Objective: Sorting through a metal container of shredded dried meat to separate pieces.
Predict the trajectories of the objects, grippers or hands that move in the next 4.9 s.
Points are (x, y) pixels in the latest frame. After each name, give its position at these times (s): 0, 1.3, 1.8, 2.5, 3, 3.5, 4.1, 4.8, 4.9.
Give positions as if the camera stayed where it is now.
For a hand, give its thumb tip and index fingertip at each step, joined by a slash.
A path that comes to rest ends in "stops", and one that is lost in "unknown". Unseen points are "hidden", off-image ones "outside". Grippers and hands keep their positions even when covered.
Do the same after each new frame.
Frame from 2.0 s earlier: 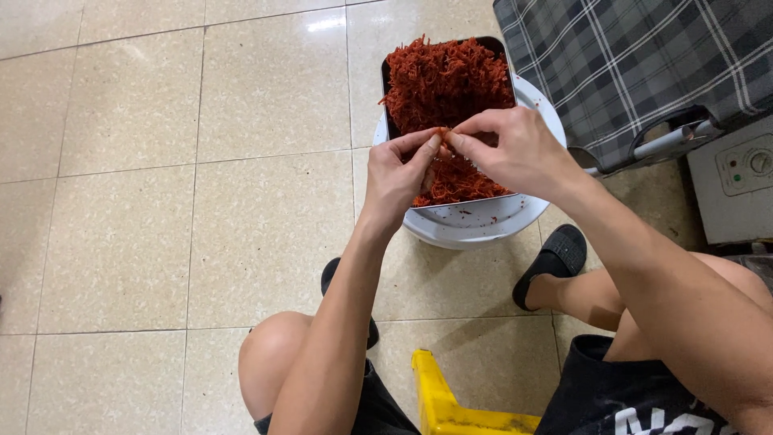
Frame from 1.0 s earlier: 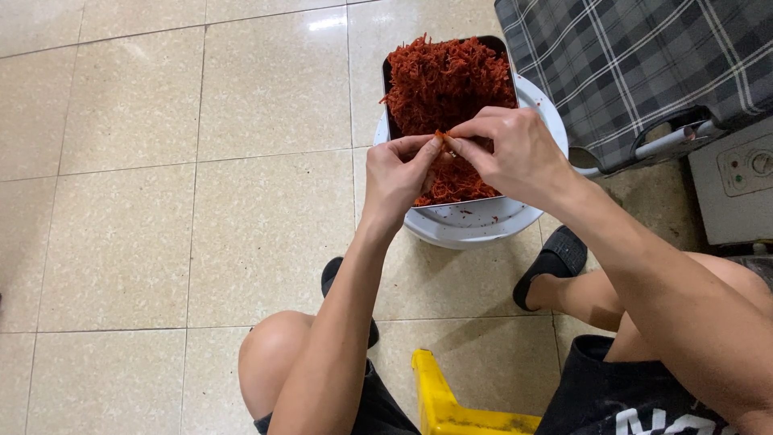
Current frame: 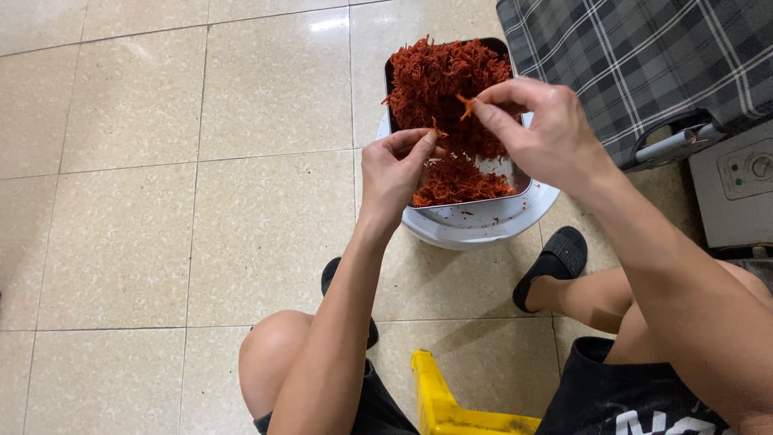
left hand: (432, 135)/(436, 135) (437, 136)/(441, 131) (438, 157)/(442, 164) (439, 147)/(446, 132) (432, 139)/(438, 132) (438, 144)/(442, 127) (433, 145)/(432, 126) stops
right hand: (482, 108)/(481, 101) (470, 127)/(470, 119) (486, 165)/(468, 154) (463, 146)/(460, 132) (467, 142)/(463, 137) (460, 147)/(457, 134) (480, 125)/(477, 124) (465, 137)/(459, 130) (477, 124)/(469, 119)

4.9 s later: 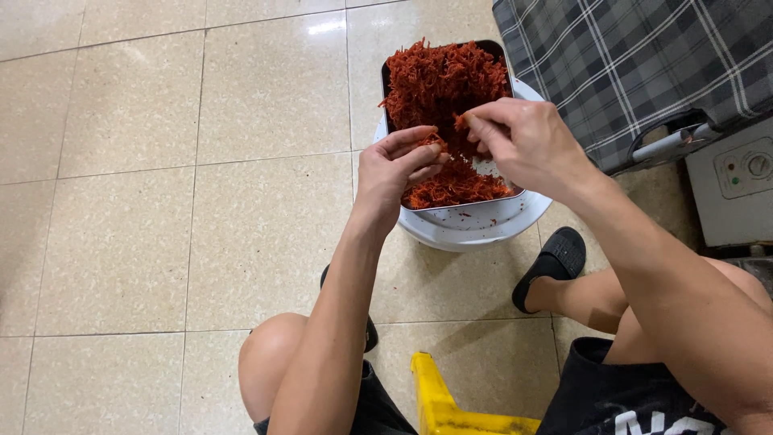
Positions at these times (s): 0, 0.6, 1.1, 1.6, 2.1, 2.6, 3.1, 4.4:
clump of red shredded dried meat: (435, 144) (450, 139) (446, 138) (450, 136) (452, 133) (446, 136) stops
left hand: (433, 146)/(431, 129) (437, 141)/(443, 141) (433, 139)/(438, 138) (433, 141)/(438, 141) (438, 144)/(443, 142) (441, 146)/(445, 143) (430, 142)/(434, 139) (438, 145)/(445, 141)
right hand: (474, 124)/(467, 119) (471, 128)/(463, 126) (457, 143)/(456, 130) (472, 126)/(468, 122) (472, 125)/(470, 123) (461, 140)/(458, 134) (468, 133)/(464, 130) (459, 137)/(457, 134)

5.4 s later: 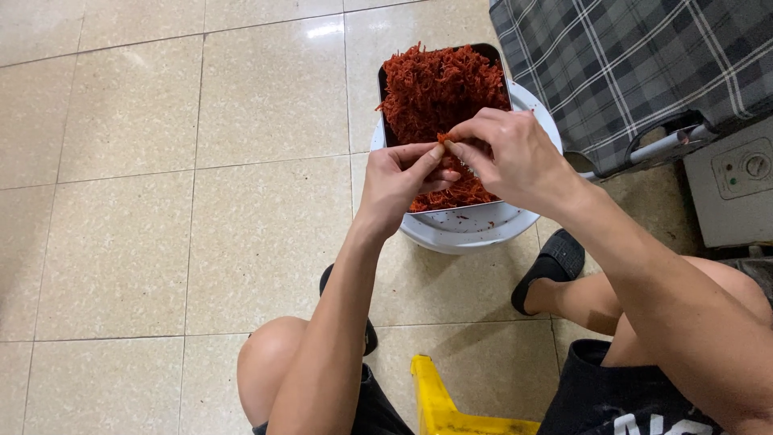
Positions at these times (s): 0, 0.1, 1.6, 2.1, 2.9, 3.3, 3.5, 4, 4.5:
clump of red shredded dried meat: (443, 140) (443, 141) (442, 138) (431, 152) hidden hidden hidden hidden hidden
clump of red shredded dried meat: hidden hidden hidden hidden (455, 160) (459, 155) (456, 153) (445, 145) (452, 144)
left hand: (437, 149)/(447, 147) (437, 150)/(447, 148) (440, 146)/(445, 143) (426, 154)/(428, 154) (440, 151)/(453, 144) (450, 155)/(450, 138) (452, 158)/(450, 135) (442, 147)/(439, 132) (441, 148)/(438, 131)
right hand: (457, 144)/(455, 135) (457, 145)/(454, 137) (455, 143)/(457, 138) (475, 146)/(473, 132) (469, 165)/(472, 155) (473, 151)/(471, 151) (469, 147)/(467, 148) (484, 123)/(479, 123) (467, 139)/(463, 132)

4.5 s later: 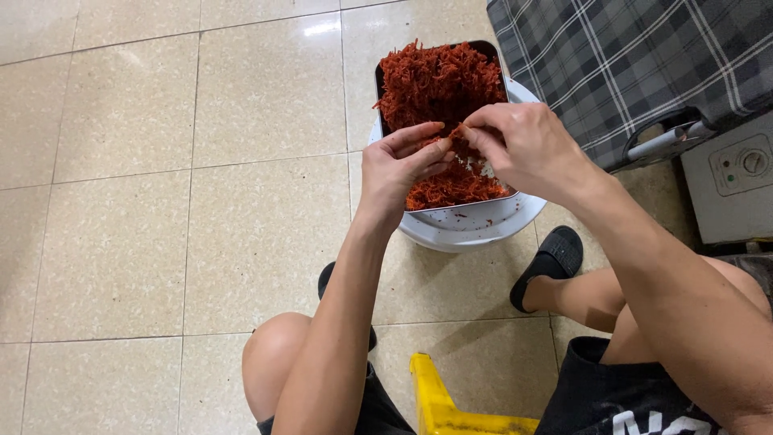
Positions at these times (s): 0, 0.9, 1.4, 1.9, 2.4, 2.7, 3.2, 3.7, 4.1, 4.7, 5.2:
clump of red shredded dried meat: (453, 139) (446, 147) (444, 157) (453, 147) (453, 142) (432, 141) (451, 140) (443, 136) (453, 138) (445, 138) (446, 149)
left hand: (442, 142)/(439, 125) (439, 148)/(438, 128) (424, 127)/(439, 136) (444, 152)/(444, 135) (440, 145)/(438, 127) (421, 138)/(425, 125) (443, 142)/(448, 137) (435, 137)/(440, 135) (445, 143)/(450, 134) (436, 141)/(443, 136) (432, 143)/(441, 136)
right hand: (468, 133)/(464, 127) (479, 136)/(475, 136) (470, 157)/(462, 146) (476, 144)/(469, 137) (473, 141)/(469, 134) (491, 127)/(487, 124) (464, 142)/(463, 140) (481, 131)/(478, 130) (466, 143)/(463, 144) (464, 135)/(468, 127) (463, 151)/(459, 137)

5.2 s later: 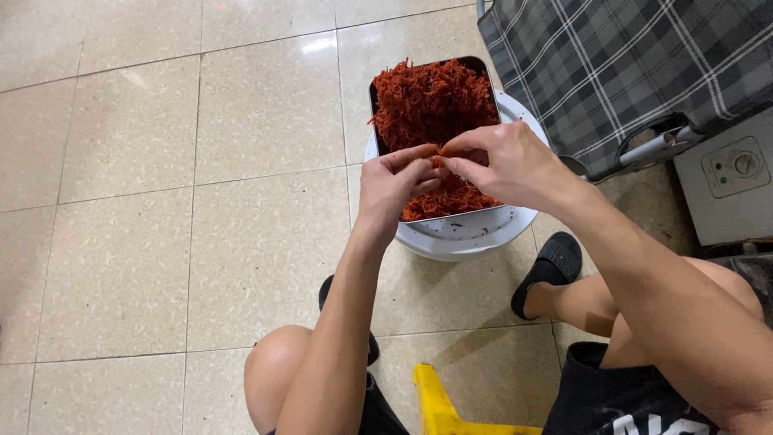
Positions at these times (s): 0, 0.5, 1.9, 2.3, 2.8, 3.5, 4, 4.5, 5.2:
clump of red shredded dried meat: (437, 161) (437, 157) (423, 177) (440, 152) (442, 150) (438, 147) (433, 146) (438, 145) (429, 146)
left hand: (423, 156)/(432, 148) (427, 157)/(430, 139) (402, 139)/(419, 127) (426, 155)/(442, 146) (432, 154)/(441, 151) (432, 154)/(436, 147) (424, 149)/(427, 144) (428, 151)/(433, 145) (424, 149)/(425, 144)
right hand: (453, 163)/(449, 149) (452, 164)/(452, 154) (436, 177)/(427, 167) (453, 158)/(451, 148) (453, 150)/(450, 143) (449, 153)/(447, 146) (464, 138)/(459, 133) (454, 145)/(451, 141) (473, 119)/(471, 113)

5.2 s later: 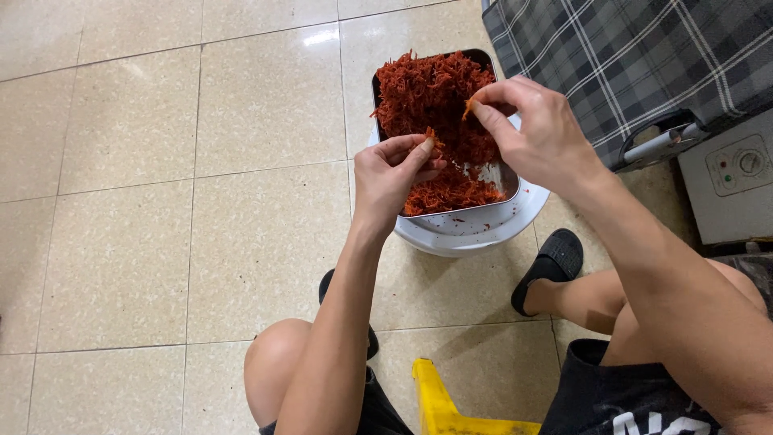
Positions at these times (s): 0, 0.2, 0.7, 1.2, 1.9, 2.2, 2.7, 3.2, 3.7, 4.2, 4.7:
left hand: (427, 142)/(429, 136) (431, 143)/(435, 136) (435, 146)/(439, 142) (432, 148)/(437, 144) (439, 148)/(443, 143) (433, 145)/(435, 140) (435, 147)/(439, 141) (436, 148)/(440, 145) (434, 145)/(441, 141) (436, 146)/(442, 142) (433, 149)/(436, 145)
right hand: (479, 111)/(476, 105) (459, 133)/(457, 127) (468, 127)/(467, 121) (462, 139)/(460, 135) (456, 140)/(453, 135) (464, 134)/(462, 128) (453, 145)/(450, 136) (457, 148)/(455, 142) (456, 138)/(456, 131) (454, 147)/(453, 138) (466, 130)/(467, 123)

